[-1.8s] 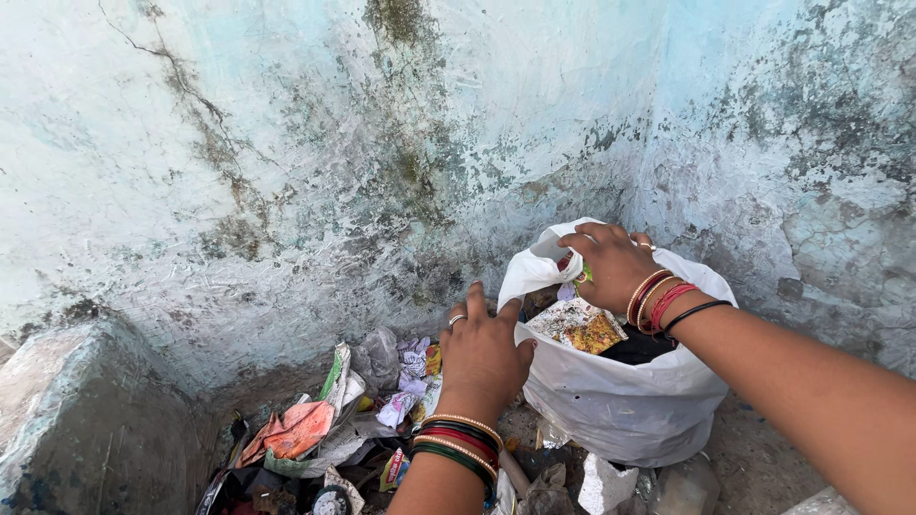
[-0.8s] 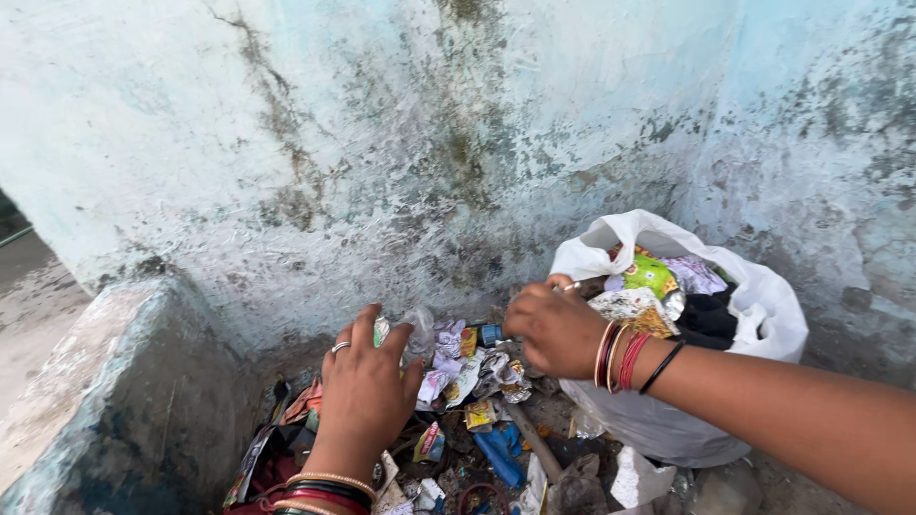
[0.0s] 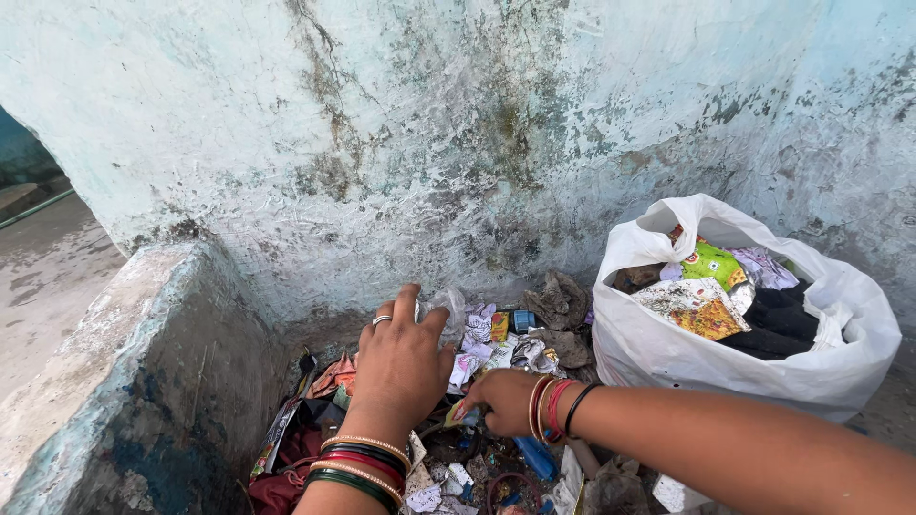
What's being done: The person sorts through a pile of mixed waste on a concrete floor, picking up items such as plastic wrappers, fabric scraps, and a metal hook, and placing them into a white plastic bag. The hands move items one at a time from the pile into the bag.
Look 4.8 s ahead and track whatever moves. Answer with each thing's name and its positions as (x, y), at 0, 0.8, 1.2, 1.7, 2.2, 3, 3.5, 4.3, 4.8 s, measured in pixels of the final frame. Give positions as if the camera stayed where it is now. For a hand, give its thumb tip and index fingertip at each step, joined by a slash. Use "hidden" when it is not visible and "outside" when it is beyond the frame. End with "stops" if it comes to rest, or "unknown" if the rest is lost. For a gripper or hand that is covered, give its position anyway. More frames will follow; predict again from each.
green and pink wrapper: (461, 415) (712, 240) (746, 284) (746, 284) (746, 284) (746, 284) (746, 284) (746, 284) hidden
crumpled stained white paper: (528, 353) (528, 353) (528, 353) (528, 353) (528, 353) (518, 369) (494, 336) (735, 228) (680, 283)
left hand: (445, 353)/(443, 315) (445, 367)/(443, 323) (442, 374)/(442, 330) (444, 377)/(444, 333) (441, 367)/(438, 339) (451, 380)/(449, 342) (446, 380)/(442, 346) (446, 378)/(438, 341) (442, 383)/(435, 349)
right hand: (494, 419)/(465, 413) (695, 214)/(691, 208) (738, 250)/(737, 244) (672, 235)/(666, 228) (561, 373)/(547, 363) (538, 365)/(527, 352) (526, 302)/(515, 292) (779, 144)/(775, 147) (682, 270)/(664, 242)

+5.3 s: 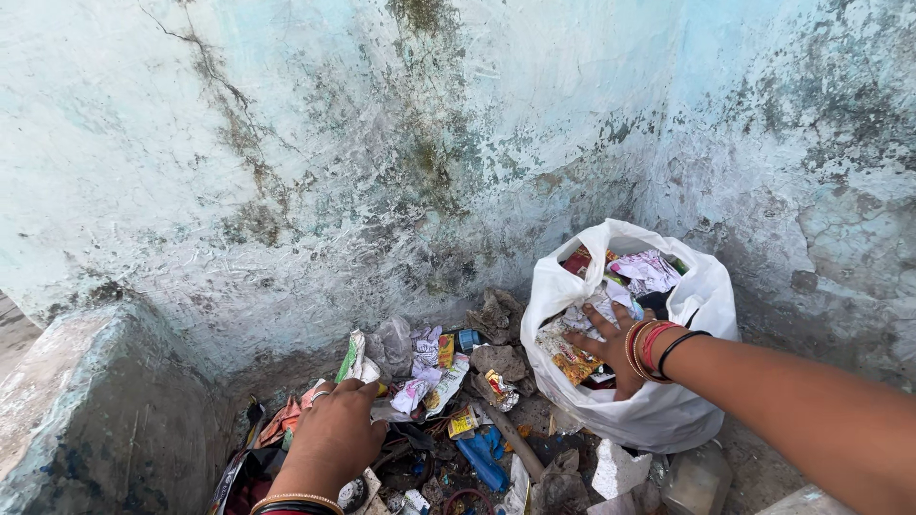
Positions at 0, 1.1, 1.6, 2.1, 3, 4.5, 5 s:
dark grey fabric scrap: hidden hidden hidden hidden hidden (468, 305) (658, 264)
left hand: (380, 430)/(373, 388) (379, 432)/(373, 397) (377, 431)/(371, 394) (378, 432)/(371, 397) (372, 438)/(362, 417) (363, 435)/(357, 410) (366, 440)/(363, 401)
right hand: (618, 409)/(565, 335) (614, 306)/(583, 264) (616, 306)/(592, 275) (597, 286)/(587, 277) (481, 400)/(469, 393) (492, 294)/(483, 279) (649, 252)/(638, 243)

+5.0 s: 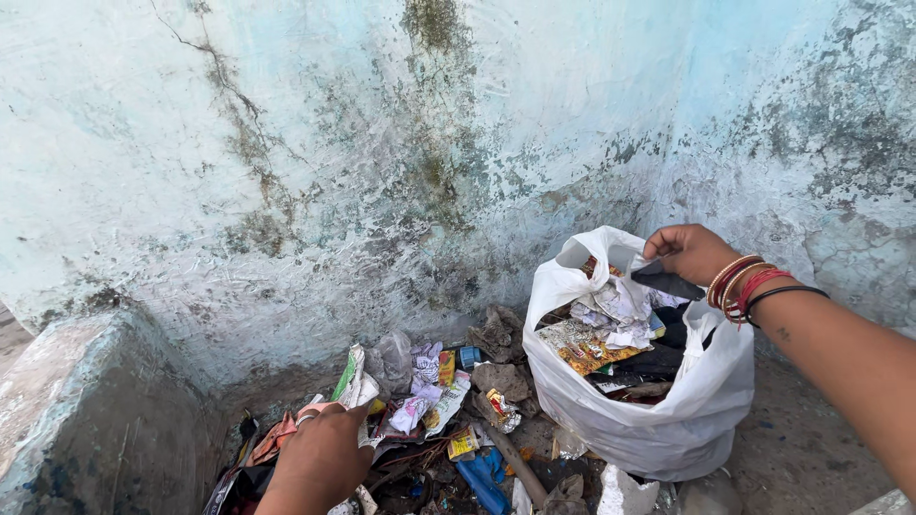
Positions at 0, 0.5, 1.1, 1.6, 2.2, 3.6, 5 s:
dark grey fabric scrap: (666, 282) (612, 370) stops
crumpled white and purple paper: (409, 415) (409, 415) (409, 415) (409, 415) (409, 415) (417, 400) (590, 322)
left hand: (364, 457)/(362, 416) (365, 458)/(362, 412) (360, 430)/(368, 386) (368, 431)/(377, 386) (367, 432)/(377, 372) (347, 436)/(352, 400) (545, 357)/(542, 370)
right hand: (654, 270)/(644, 261) (620, 326)/(611, 304) (585, 309)/(582, 307) (496, 404)/(500, 391) (430, 483)/(407, 455) (410, 392)/(405, 372) (590, 387)/(561, 383)

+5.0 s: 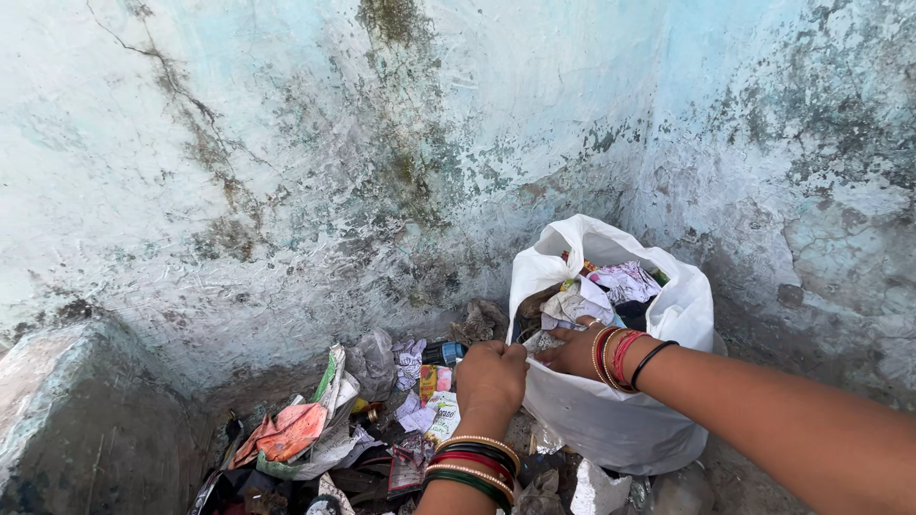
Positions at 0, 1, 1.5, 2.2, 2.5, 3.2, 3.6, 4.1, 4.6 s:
crumpled white and purple paper: (570, 315) (575, 329) (579, 338) stops
red, black and silver wrapper: (409, 463) (409, 463) (409, 463) (397, 459) (394, 421) (552, 297) (538, 318) (538, 332) (530, 329)
left hand: (518, 354)/(516, 366) (401, 371)/(385, 396) (360, 394)/(344, 412) (354, 413)/(337, 419) (344, 415)/(338, 418) (382, 410)/(382, 396) (439, 425)/(453, 385) (415, 434)/(420, 392) (412, 435)/(414, 396)
right hand: (569, 381)/(541, 377) (512, 339)/(494, 341) (460, 483)/(427, 483) (422, 458)/(409, 451) (411, 398)/(401, 394) (570, 257)/(568, 255) (568, 302)/(558, 283) (595, 394)/(533, 351) (593, 399)/(530, 337)

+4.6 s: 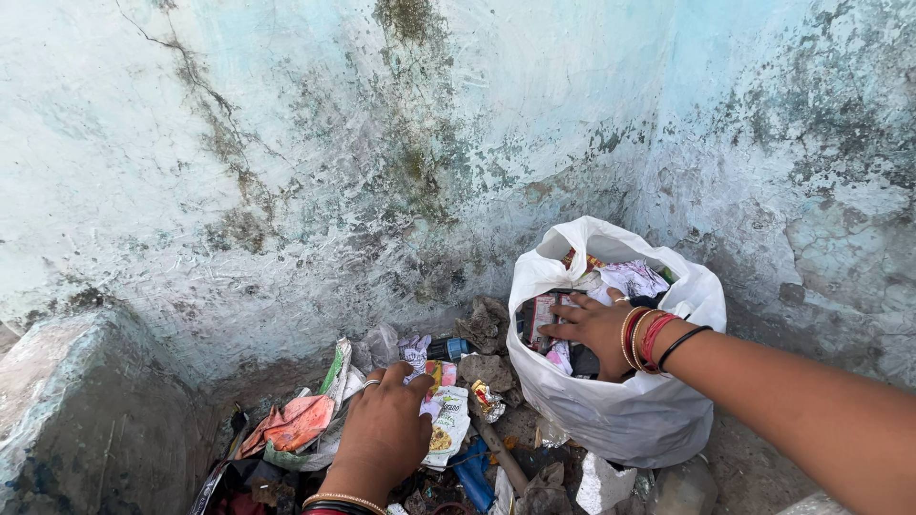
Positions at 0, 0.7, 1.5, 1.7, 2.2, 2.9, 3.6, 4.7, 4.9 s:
white Morano packet: (447, 426) (447, 426) (447, 426) (426, 433) (421, 422) (377, 361) (572, 233) (604, 263) (619, 290)
left hand: (427, 422)/(428, 384) (352, 410)/(353, 375) (329, 411)/(333, 385) (332, 414)/(334, 388) (335, 414)/(337, 386) (336, 410)/(339, 380) (434, 356)/(429, 331) (523, 379)/(525, 348) (516, 376)/(523, 353)
right hand: (603, 391)/(541, 330) (518, 345)/(509, 344) (482, 468)/(472, 466) (483, 468)/(466, 467) (479, 455)/(439, 436) (433, 370)/(398, 351) (618, 225)/(615, 211) (650, 277)/(633, 273) (664, 308)/(650, 310)

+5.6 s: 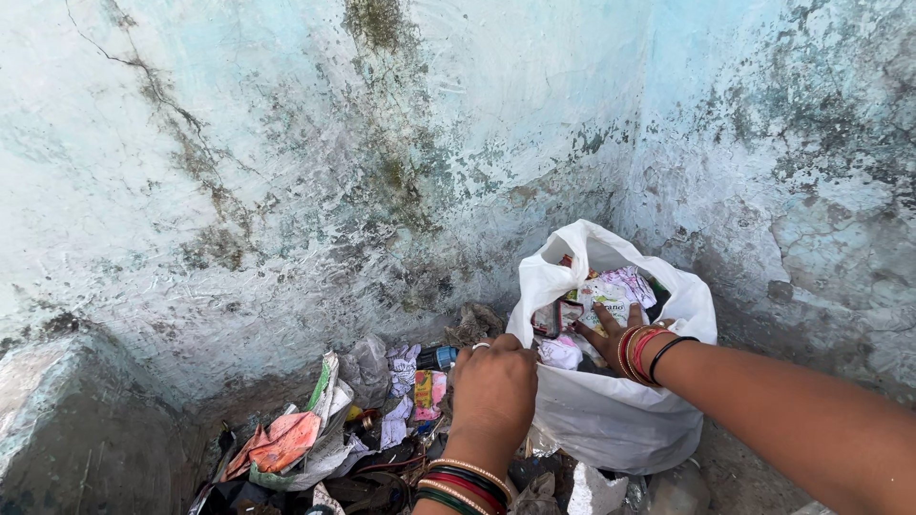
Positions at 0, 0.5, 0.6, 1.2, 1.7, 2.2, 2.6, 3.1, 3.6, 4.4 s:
white Morano packet: (607, 302) (612, 295) (612, 295) (606, 296) (599, 293) (596, 298) (593, 303) (589, 310) stops
left hand: (526, 370)/(526, 373) (517, 371)/(516, 371) (518, 371)/(520, 371) (516, 378)/(525, 374) (516, 364)/(514, 346) (433, 365)/(427, 344) (332, 417)/(328, 390) (309, 419)/(304, 392) (306, 427)/(305, 399) (292, 476)/(302, 440)
right hand: (610, 372)/(569, 324) (695, 335)/(649, 256) (708, 307)/(672, 247) (652, 374)/(597, 316) (621, 334)/(588, 284) (585, 313)/(565, 291) (528, 331)/(520, 323) (409, 506)/(386, 503) outside (377, 449)/(369, 446)

